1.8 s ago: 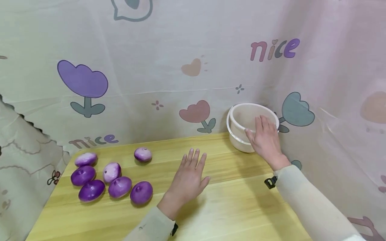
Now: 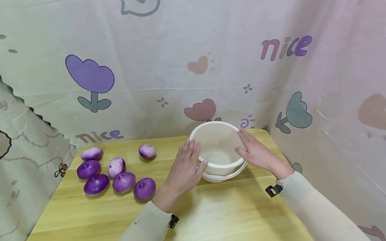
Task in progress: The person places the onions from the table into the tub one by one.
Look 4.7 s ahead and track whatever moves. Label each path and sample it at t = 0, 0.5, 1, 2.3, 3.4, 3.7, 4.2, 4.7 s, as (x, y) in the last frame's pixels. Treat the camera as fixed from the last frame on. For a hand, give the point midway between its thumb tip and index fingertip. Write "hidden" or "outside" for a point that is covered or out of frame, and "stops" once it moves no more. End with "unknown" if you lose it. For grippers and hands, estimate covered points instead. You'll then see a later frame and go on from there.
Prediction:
white plastic bucket: (218, 151) (207, 162) (205, 164) (202, 166) stops
purple onion: (145, 189) (145, 189) (145, 189) hidden (146, 187) (145, 182) (148, 161) (144, 148)
left hand: (199, 152) (182, 158) (180, 162) (163, 165) (141, 190) (140, 184) (144, 163) (138, 151)
right hand: (234, 139) (223, 149) (223, 150) (223, 152) unknown

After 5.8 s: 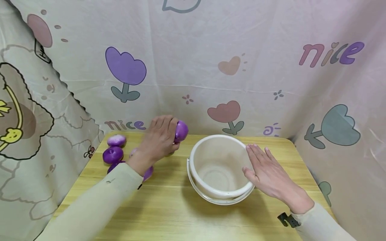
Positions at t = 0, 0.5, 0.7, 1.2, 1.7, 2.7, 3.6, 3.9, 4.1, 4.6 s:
purple onion: (179, 131) (205, 135) (210, 140) (215, 148) (215, 150) (224, 167) stops
left hand: (173, 132) (198, 136) (204, 140) (209, 148) (210, 152) (207, 152) (198, 142) (164, 149) (147, 158) (143, 165)

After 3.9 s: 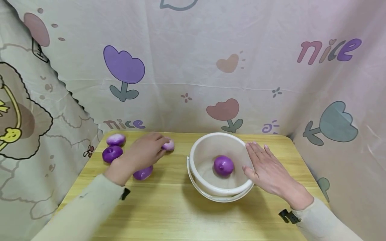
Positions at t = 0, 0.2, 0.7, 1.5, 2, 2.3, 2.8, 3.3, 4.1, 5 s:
light purple and white onion: (143, 172) (143, 172) (145, 171) (146, 172) (153, 169) (154, 157) (160, 143) (167, 132) (199, 129) (219, 144)
left hand: (163, 147) (146, 156) (143, 164) (141, 167) (149, 170) (151, 159) (153, 145) (160, 133) (192, 129) (216, 146)

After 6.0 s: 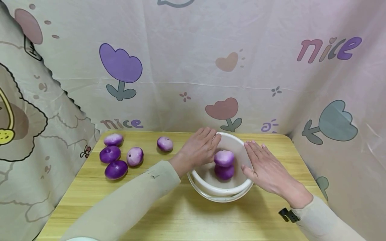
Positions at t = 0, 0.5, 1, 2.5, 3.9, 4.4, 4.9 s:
white and purple onion: (135, 157) (135, 157) (135, 157) (138, 156) (146, 145) (148, 140) (156, 131)
left hand: (211, 144) (209, 143) (195, 129) (134, 156) (140, 144) (140, 141) (147, 131)

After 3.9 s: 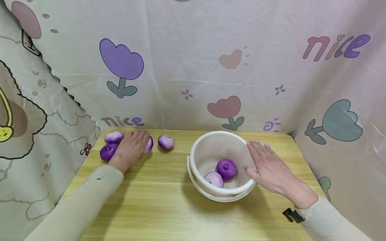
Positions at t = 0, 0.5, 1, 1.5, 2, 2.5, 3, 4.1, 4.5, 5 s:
white and purple onion: (147, 144) (149, 139) (157, 130) (173, 125) (195, 126) (219, 138) (218, 147) (210, 165) stops
left hand: (141, 142) (141, 140) (148, 130) (164, 125) (186, 124) (210, 135) (211, 145) (207, 144) (206, 144) (197, 135)

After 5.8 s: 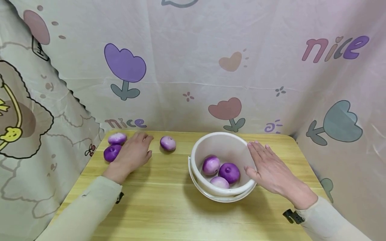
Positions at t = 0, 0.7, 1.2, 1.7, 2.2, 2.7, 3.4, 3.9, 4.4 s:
dark purple onion: (119, 167) (119, 167) (122, 169) (128, 170) (130, 172) (138, 164) (149, 142) (162, 133) (181, 131)
left hand: (146, 145) (118, 166) (113, 164) (122, 173) (124, 174) (134, 165) (143, 143) (156, 134) (175, 131)

